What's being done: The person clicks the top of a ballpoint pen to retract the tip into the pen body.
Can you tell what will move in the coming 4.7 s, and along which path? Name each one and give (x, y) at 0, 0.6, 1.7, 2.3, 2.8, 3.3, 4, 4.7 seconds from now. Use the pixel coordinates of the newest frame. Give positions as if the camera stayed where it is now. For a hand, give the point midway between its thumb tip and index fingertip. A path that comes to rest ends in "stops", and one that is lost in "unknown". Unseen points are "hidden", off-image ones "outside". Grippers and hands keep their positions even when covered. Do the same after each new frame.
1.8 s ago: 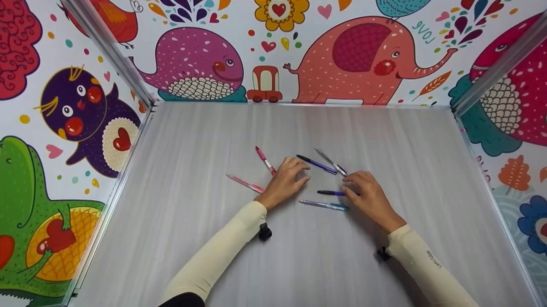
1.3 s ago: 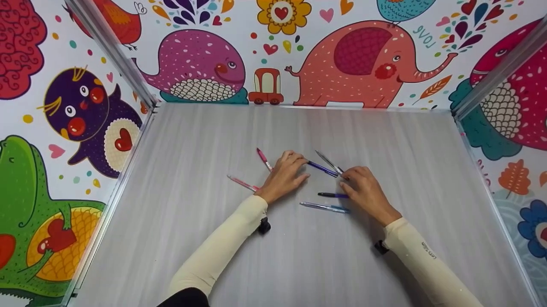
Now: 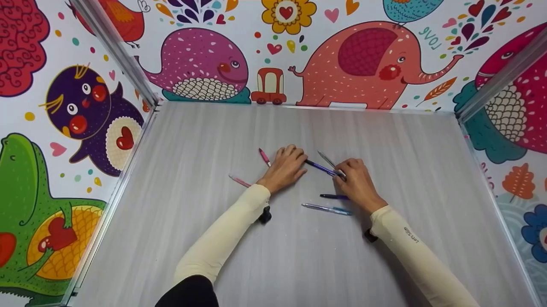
blue pen with black grip: (321, 168) (321, 168) (328, 179) (332, 184) (333, 186) (332, 191) (332, 197) (327, 199)
left hand: (307, 167) (306, 168) (313, 182) (321, 195) (327, 199) (330, 204) (333, 215) (329, 217)

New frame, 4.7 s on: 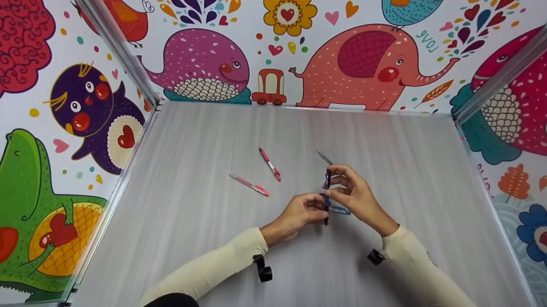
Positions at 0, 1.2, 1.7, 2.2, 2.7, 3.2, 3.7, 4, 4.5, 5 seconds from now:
blue pen with black grip: (327, 197) (326, 200) (327, 200) (327, 199) (328, 193) (322, 192) (317, 191) (311, 192) (304, 195) (296, 198)
left hand: (328, 215) (328, 218) (329, 218) (329, 216) (327, 210) (317, 206) (308, 203) (301, 203) (293, 203) (283, 204)
right hand: (326, 184) (325, 187) (325, 187) (324, 185) (330, 180) (335, 180) (334, 185) (330, 190) (324, 197) (316, 206)

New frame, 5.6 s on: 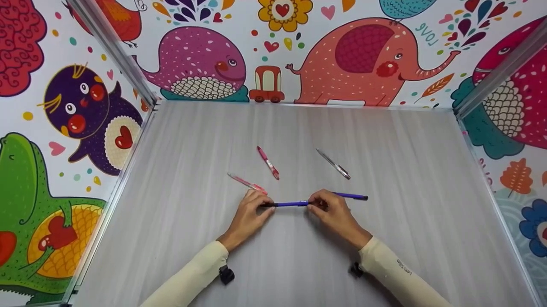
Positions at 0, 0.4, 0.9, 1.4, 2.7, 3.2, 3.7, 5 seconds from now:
blue pen with black grip: (286, 204) (283, 206) (277, 205) (274, 204) (270, 202) stops
left hand: (274, 210) (272, 212) (268, 212) (267, 210) (247, 190) (239, 186) (238, 184) (242, 182)
right hand: (308, 210) (305, 211) (302, 212) (301, 212) (281, 202) (273, 200) (265, 200) (267, 197)

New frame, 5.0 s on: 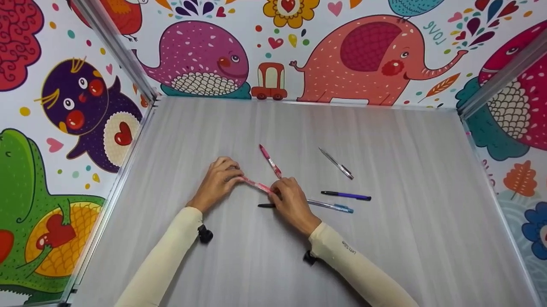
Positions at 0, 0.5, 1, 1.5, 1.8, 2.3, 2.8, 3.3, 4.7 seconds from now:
translucent pink pen: (253, 183) (273, 184) (290, 185) (297, 186) (303, 186) (310, 188) (316, 189) (316, 192) (319, 188)
left hand: (244, 181) (260, 185) (276, 189) (286, 193) (294, 196) (306, 200) (312, 206) (317, 208) (319, 201)
right hand: (269, 196) (289, 194) (307, 192) (316, 187) (322, 180) (325, 173) (319, 174) stops

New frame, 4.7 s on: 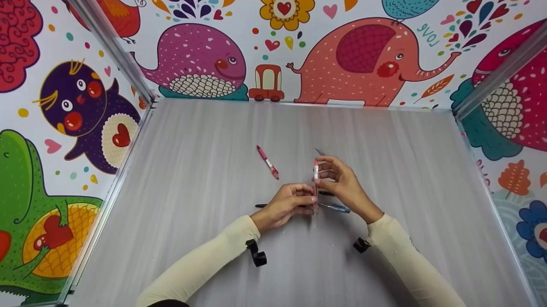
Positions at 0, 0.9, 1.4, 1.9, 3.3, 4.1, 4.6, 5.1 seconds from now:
translucent pink pen: (315, 188) (317, 182) (317, 180) (317, 180) (314, 176) (311, 175) (314, 176) (317, 176)
left hand: (316, 201) (318, 192) (319, 189) (319, 190) (309, 186) (306, 181) stops
right hand: (314, 175) (317, 167) (316, 165) (313, 165) (323, 166) (324, 176) (327, 182) (328, 183)

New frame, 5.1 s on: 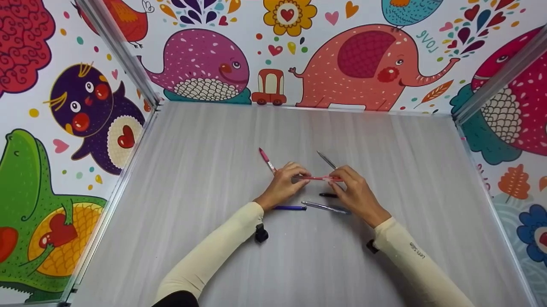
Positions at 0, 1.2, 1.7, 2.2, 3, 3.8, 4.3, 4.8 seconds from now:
translucent pink pen: (318, 178) (329, 180) (340, 179) (347, 176) (348, 172) (345, 169) stops
left hand: (310, 183) (316, 183) (327, 181) (336, 174) (342, 167) (337, 165) (330, 166) (326, 169)
right hand: (329, 185) (341, 188) (352, 189) (357, 189) (357, 186) (356, 183) (347, 183) (346, 184)

